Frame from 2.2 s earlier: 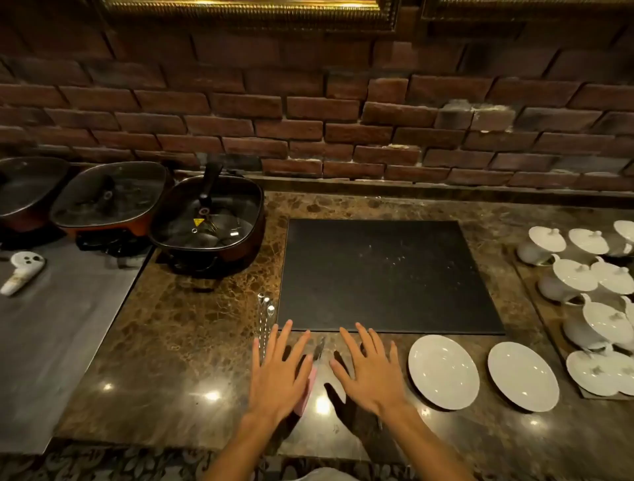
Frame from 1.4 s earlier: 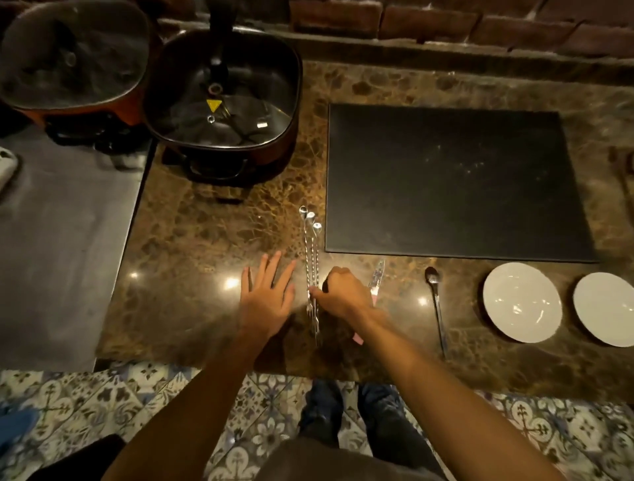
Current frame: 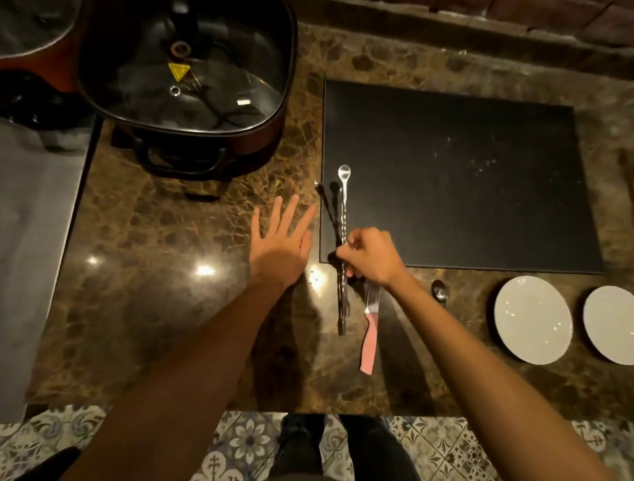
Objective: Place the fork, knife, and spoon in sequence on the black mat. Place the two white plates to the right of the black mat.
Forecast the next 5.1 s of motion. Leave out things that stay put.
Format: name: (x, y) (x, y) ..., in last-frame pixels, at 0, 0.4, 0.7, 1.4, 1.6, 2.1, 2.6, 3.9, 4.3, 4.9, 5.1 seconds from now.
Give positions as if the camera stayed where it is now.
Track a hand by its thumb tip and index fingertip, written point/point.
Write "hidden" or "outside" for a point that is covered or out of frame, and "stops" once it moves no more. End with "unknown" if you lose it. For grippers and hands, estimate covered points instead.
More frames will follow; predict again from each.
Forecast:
twisted metal bar spoon with fork end: (338, 250) (347, 174) (343, 191) stops
twisted metal bar spoon with fork end: (342, 253) (350, 179) stops
twisted metal bar spoon with fork end: (344, 243) (351, 175) stops
pink-handled knife: (371, 322) (371, 322) (371, 322) (373, 320) (383, 325) (425, 215) (420, 196) stops
long metal spoon: (444, 319) (444, 319) (444, 319) (444, 319) (444, 319) (444, 319) (444, 319) (479, 220) (474, 202) stops
left hand: (302, 232)/(306, 207) (302, 233)/(307, 203) (303, 232)/(306, 203) (302, 228)/(307, 204) (301, 230)/(306, 204) (305, 232)/(306, 204) (304, 232)/(303, 205) (298, 234)/(301, 205) (297, 233)/(299, 206) (306, 228)/(305, 206) (314, 222)/(310, 207)
right hand: (341, 254)/(350, 265) (346, 174)/(357, 188) (349, 182)/(366, 180) (367, 329)/(383, 325) (378, 332)/(391, 341) (421, 223)/(434, 232) (422, 202)/(435, 209) (475, 216)/(481, 227) (470, 195)/(476, 206) (503, 255)/(509, 263) (519, 284)/(520, 287)

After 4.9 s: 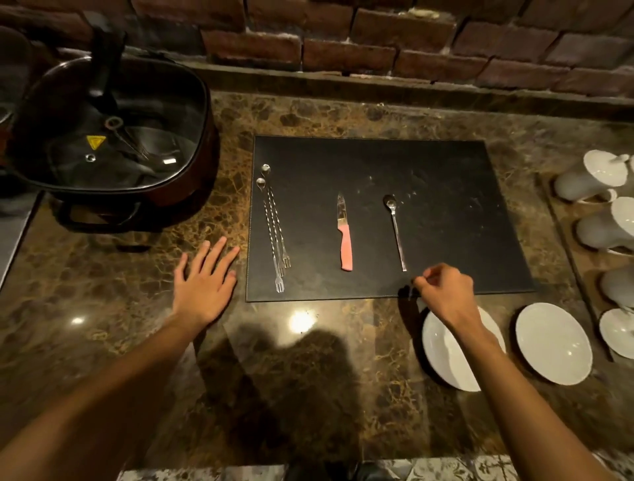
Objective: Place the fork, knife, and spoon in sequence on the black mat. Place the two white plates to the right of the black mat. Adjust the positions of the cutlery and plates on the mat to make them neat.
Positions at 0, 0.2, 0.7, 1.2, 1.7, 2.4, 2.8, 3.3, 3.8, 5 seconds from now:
white saucer plate: (463, 348) (463, 348) (463, 348) (461, 344) (456, 209) (455, 180) stops
white saucer plate: (554, 343) (554, 343) (554, 343) (554, 343) (554, 343) (554, 343) (554, 346) (498, 286) (472, 251) (477, 248)
left hand: (231, 269)/(234, 249) (234, 263)/(235, 249) (398, 323)/(400, 301) (406, 324)/(401, 302) (406, 325)/(401, 304) (405, 329)/(402, 304) (407, 328)/(403, 302) (415, 320)/(399, 303) (407, 326)/(400, 303) (233, 287)/(233, 263)
right hand: (419, 280)/(422, 287) (437, 308)/(439, 311) (486, 316)/(490, 307) (479, 320)/(475, 315) (488, 216)/(483, 226) (520, 282)/(517, 277) (529, 306)/(525, 310) (521, 265)/(515, 271) (502, 247)/(499, 254) (367, 282)/(354, 281)

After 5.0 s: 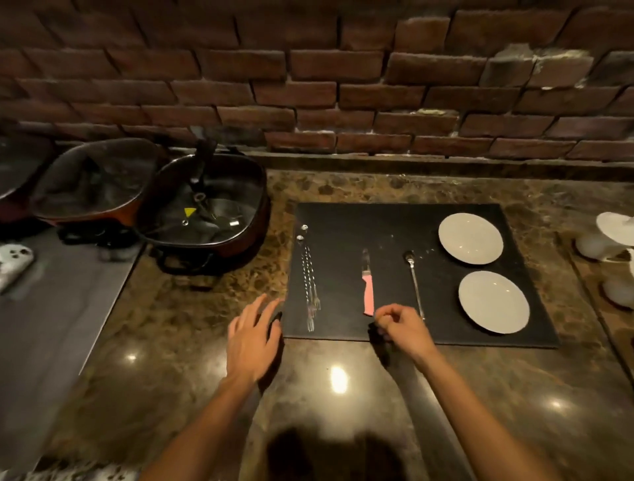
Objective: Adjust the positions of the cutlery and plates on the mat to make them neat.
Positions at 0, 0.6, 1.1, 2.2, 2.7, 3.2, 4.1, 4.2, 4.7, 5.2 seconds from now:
twisted metal bar spoon with fork end: (309, 274) (309, 274) (309, 274) (309, 274) (309, 274) (314, 280) stops
twisted metal bar spoon with fork end: (311, 268) (311, 268) (311, 268) (344, 278) stops
left hand: (273, 321)/(274, 302) (273, 285)/(276, 269) stops
right hand: (382, 324)/(371, 323) (323, 278)/(318, 275) (313, 271)/(312, 270) (344, 283)/(343, 289) (340, 285)/(340, 287) (320, 272)/(321, 274) (321, 280)/(318, 282) (311, 278)/(312, 280) (298, 284)/(298, 280) (309, 275)/(310, 275)

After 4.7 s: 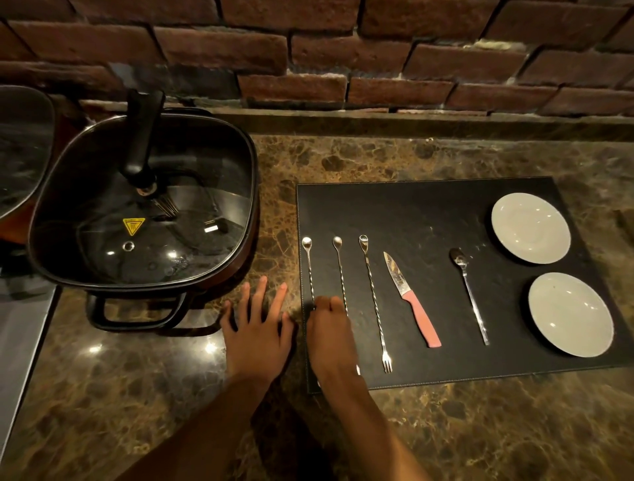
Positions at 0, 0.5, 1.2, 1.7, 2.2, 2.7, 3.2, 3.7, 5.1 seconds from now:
pink-handled knife: (411, 299) (411, 299) (411, 299) (412, 300) (429, 304) (425, 305) (424, 303) stops
right hand: (319, 313)/(316, 304) (337, 302)/(337, 301) (346, 316)/(341, 300) (422, 301)/(432, 296) (432, 318)/(435, 319) (420, 320)/(431, 318) (422, 315)/(429, 316) (470, 296)/(473, 297) (470, 290)/(470, 295)

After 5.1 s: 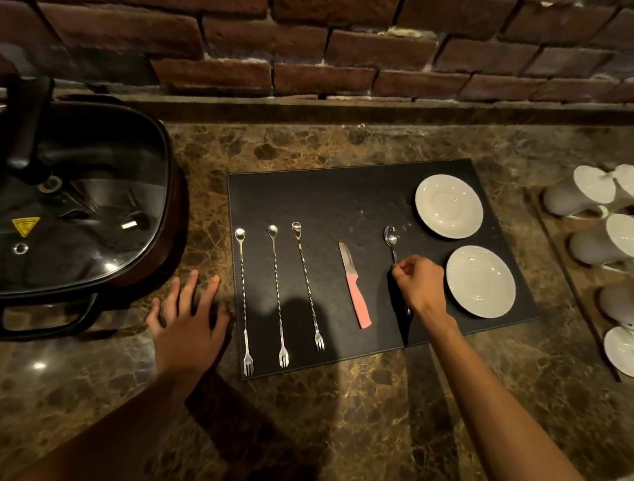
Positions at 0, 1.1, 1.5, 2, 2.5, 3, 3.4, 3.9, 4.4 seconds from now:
white saucer plate: (449, 206) (449, 206) (449, 206) (449, 206) (449, 206) (449, 206) (449, 206) (450, 209) (459, 215)
white saucer plate: (480, 281) (480, 281) (480, 281) (481, 282) (477, 268) (454, 211) (448, 206) (448, 206) (457, 212)
left hand: (218, 306)/(211, 279) (332, 297)/(324, 281) (440, 320)/(426, 306) (461, 283)/(432, 267) (446, 274)/(445, 260) (425, 217)/(424, 205) (420, 207)/(416, 195) (425, 207)/(410, 202) (433, 214)/(424, 209)
right hand: (395, 267)/(395, 272) (460, 302)/(452, 303) (509, 301)/(511, 297) (506, 274)/(511, 268) (510, 263)/(506, 262) (487, 210)/(480, 208) (478, 204)/(475, 205) (477, 198)/(472, 199) (489, 211)/(482, 209)

